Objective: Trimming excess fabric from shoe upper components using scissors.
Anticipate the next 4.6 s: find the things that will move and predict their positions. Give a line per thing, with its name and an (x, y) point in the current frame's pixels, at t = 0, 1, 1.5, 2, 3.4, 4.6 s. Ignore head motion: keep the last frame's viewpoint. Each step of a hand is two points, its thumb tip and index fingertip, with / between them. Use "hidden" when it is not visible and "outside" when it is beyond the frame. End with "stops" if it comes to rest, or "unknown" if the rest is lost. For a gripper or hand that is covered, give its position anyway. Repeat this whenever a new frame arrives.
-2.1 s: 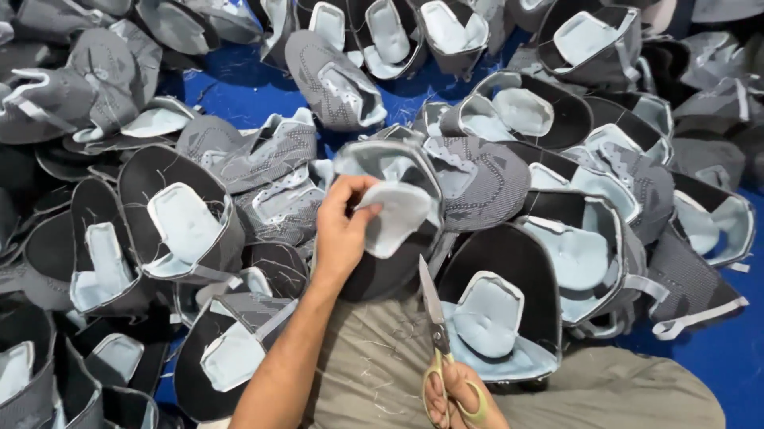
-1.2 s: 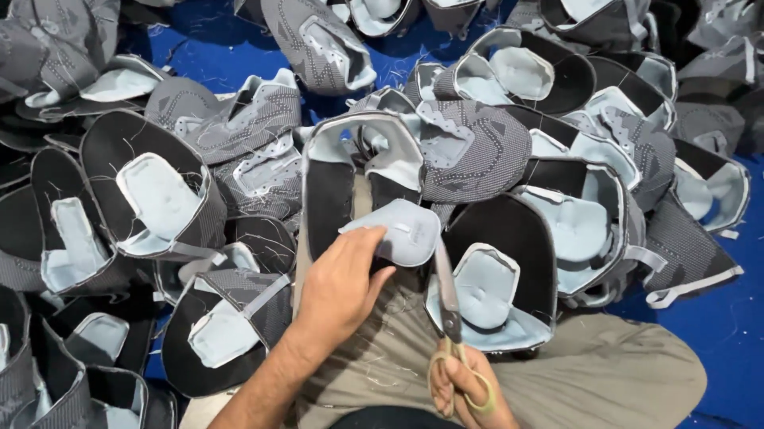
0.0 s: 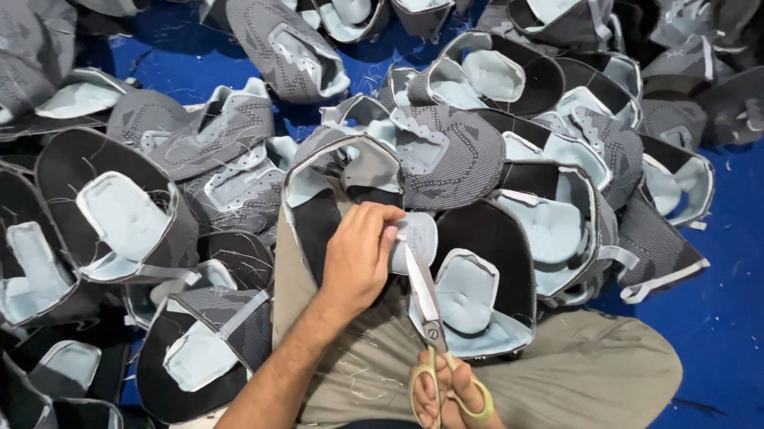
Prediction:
scissors with yellowish handles: (433, 334) (437, 328) (438, 332) (438, 337) (449, 334) (434, 325)
gray knit shoe upper: (346, 203) (343, 203) (348, 199) (351, 200) (339, 219) (347, 212)
left hand: (398, 232)/(396, 221) (382, 238)/(377, 230) (387, 261)/(393, 240) (392, 255)/(396, 237) (375, 265)/(358, 224) (327, 242)/(269, 210)
right hand: (472, 371)/(434, 390) (467, 362)/(437, 381) (467, 371)/(441, 390) (468, 371)/(438, 391) (457, 376)/(440, 386) (414, 354)/(420, 355)

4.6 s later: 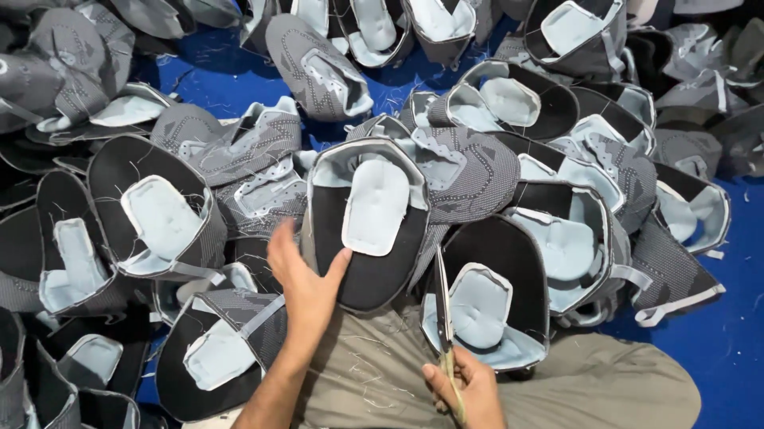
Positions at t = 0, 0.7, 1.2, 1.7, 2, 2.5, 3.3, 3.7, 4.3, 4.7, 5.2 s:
scissors with yellowish handles: (446, 340) (470, 342) (448, 353) (433, 342) (423, 342) (423, 337) (446, 328) (470, 321) (425, 342) (402, 346) (393, 310)
gray knit shoe upper: (368, 224) (391, 224) (385, 241) (376, 236) (375, 238) (369, 235) (48, 249) hidden hidden hidden hidden
gray knit shoe upper: (463, 173) (463, 173) (463, 173) (463, 173) (463, 173) (463, 173) (463, 173) (440, 166) (313, 169) (277, 183) (278, 185)
left hand: (348, 252)/(296, 218) (352, 245)/(328, 215) (343, 241)/(326, 232) (339, 247)/(317, 213) (358, 269)/(358, 243) (282, 222)/(274, 218) (301, 236)/(272, 213) (460, 224)/(435, 172) (310, 215)/(289, 190) (292, 240)/(260, 210) (288, 253)/(257, 224)
right hand: (426, 367)/(431, 369) (443, 364)/(445, 365) (420, 383)/(432, 381) (411, 372)/(423, 374) (407, 372)/(422, 379) (408, 372)/(420, 378) (427, 362)/(428, 354) (448, 348)/(447, 354) (409, 380)/(417, 375) (400, 374)/(396, 368) (423, 346)/(398, 362)

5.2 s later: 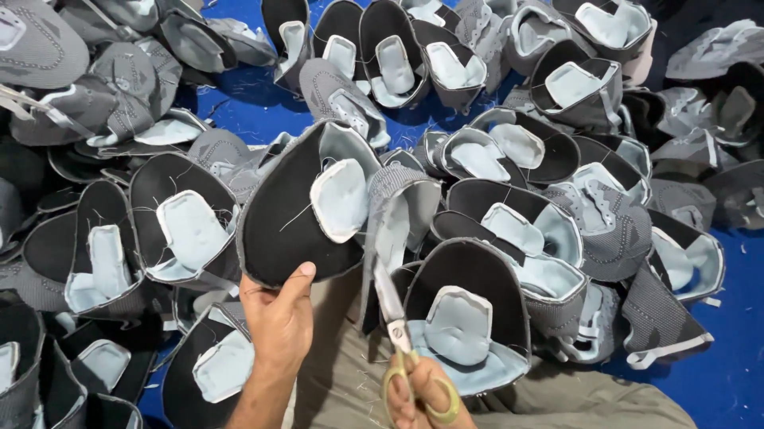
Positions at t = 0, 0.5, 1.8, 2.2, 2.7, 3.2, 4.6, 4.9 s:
scissors with yellowish handles: (399, 334) (370, 383) (509, 310) (433, 338) (417, 361) (415, 347) (390, 339) (403, 328)
gray knit shoe upper: (310, 205) (327, 194) (392, 247) (398, 232) (396, 231) (394, 231) (392, 235) (394, 239)
left hand: (306, 271)/(280, 241) (324, 252)/(295, 216) (333, 282)/(343, 275) (364, 271)/(359, 240) (384, 263)/(378, 258) (366, 251)/(360, 253) (324, 239)/(326, 243) (352, 250)/(335, 233)
right hand: (427, 371)/(401, 386) (376, 416)/(365, 413) (494, 327)/(480, 347) (414, 376)/(418, 379) (439, 403)/(417, 415) (442, 386)/(417, 403) (396, 368)/(394, 392) (374, 379)/(378, 380)

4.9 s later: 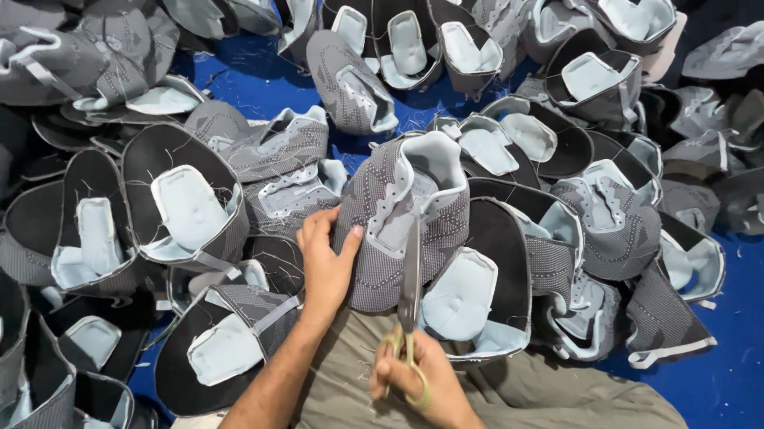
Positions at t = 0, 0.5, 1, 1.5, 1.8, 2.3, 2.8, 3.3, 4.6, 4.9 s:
scissors with yellowish handles: (407, 312) (463, 338) (422, 342) (406, 330) (409, 329) (393, 324) (432, 329) (434, 312) (442, 315) (442, 306)
gray knit shoe upper: (401, 220) (405, 199) (404, 223) (404, 224) (400, 224) (400, 227) (389, 232) (396, 232) (386, 234) (386, 235)
left hand: (356, 230)/(338, 211) (383, 297)/(402, 279) (393, 269)/(385, 240) (361, 239)/(358, 241) (359, 240)/(351, 237) (329, 230)/(328, 234) (390, 234)/(391, 235) (363, 221)/(369, 227) (385, 235)/(382, 238) (388, 236)/(382, 242)
right hand: (377, 364)/(380, 364) (434, 371)/(430, 371) (438, 379)/(415, 395) (418, 359)/(413, 385) (439, 363)/(407, 384) (402, 353)/(396, 378) (458, 374)/(424, 381) (448, 339)/(438, 371) (475, 349)/(443, 372) (459, 338)/(448, 364)

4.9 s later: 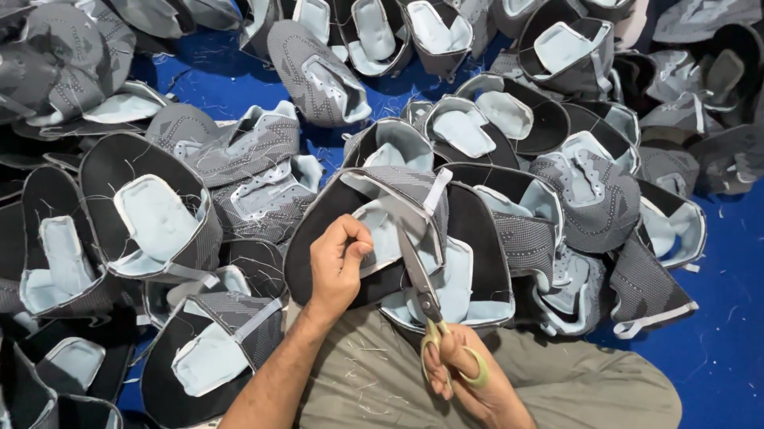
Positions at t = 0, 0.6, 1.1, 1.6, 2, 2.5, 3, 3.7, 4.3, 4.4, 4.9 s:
scissors with yellowish handles: (429, 304) (440, 307) (426, 306) (422, 311) (425, 309) (428, 307) (414, 300) (427, 338) (392, 350) (391, 348) (383, 338)
gray knit shoe upper: (368, 236) (366, 235) (364, 234) (364, 233) (367, 234) (365, 235) (366, 234) (346, 194) (337, 191) stops
left hand: (369, 237)/(363, 243) (391, 232)/(383, 223) (383, 228)/(370, 224) (378, 226)/(366, 224) (325, 223)/(324, 228) (385, 229)/(373, 222) (370, 227)/(366, 225) (301, 256)/(316, 242) (343, 267)/(332, 251) (338, 262)/(329, 255) (331, 252)/(325, 255)
right hand: (446, 336)/(438, 361) (460, 334)/(446, 362) (455, 333)/(435, 363) (459, 335)/(434, 367) (458, 336)/(435, 363) (457, 334)/(436, 362) (445, 323)/(431, 356) (438, 383)/(426, 384) (418, 396)/(400, 406) (430, 387)/(399, 407) (409, 375)/(397, 389)

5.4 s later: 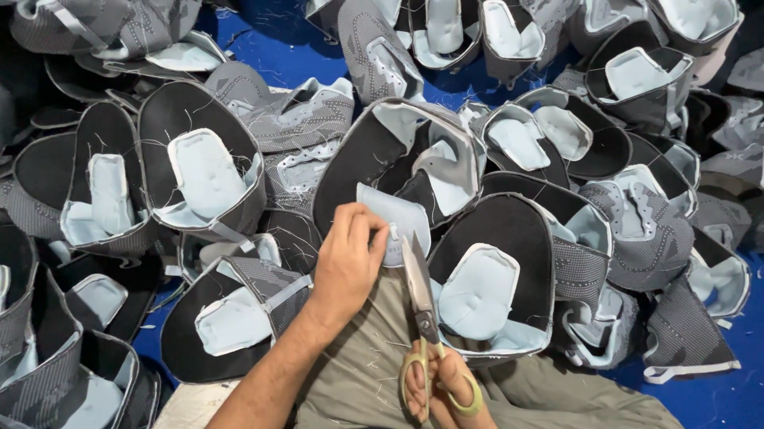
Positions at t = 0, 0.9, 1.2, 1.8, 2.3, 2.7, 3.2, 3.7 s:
scissors with yellowish handles: (426, 325) (417, 321) (446, 332) (509, 351) (520, 339) (479, 343) (483, 345) (487, 337)
gray knit shoe upper: (398, 174) (398, 181) (407, 179) (438, 238) (450, 262) (356, 174) (378, 232) (364, 229)
left hand: (387, 232)/(378, 226) (315, 200)/(306, 185) (350, 192)/(324, 162) (425, 347)/(423, 312) (432, 279)/(421, 242) (347, 253)/(329, 213) (338, 289)/(329, 234) (317, 288)/(317, 246)
right hand: (459, 361)/(419, 369) (429, 355)/(413, 374) (458, 375)/(429, 379) (500, 390)/(475, 387) (502, 367)/(486, 379) (449, 363)/(461, 370) (435, 385)/(486, 368) (453, 357)/(480, 353)

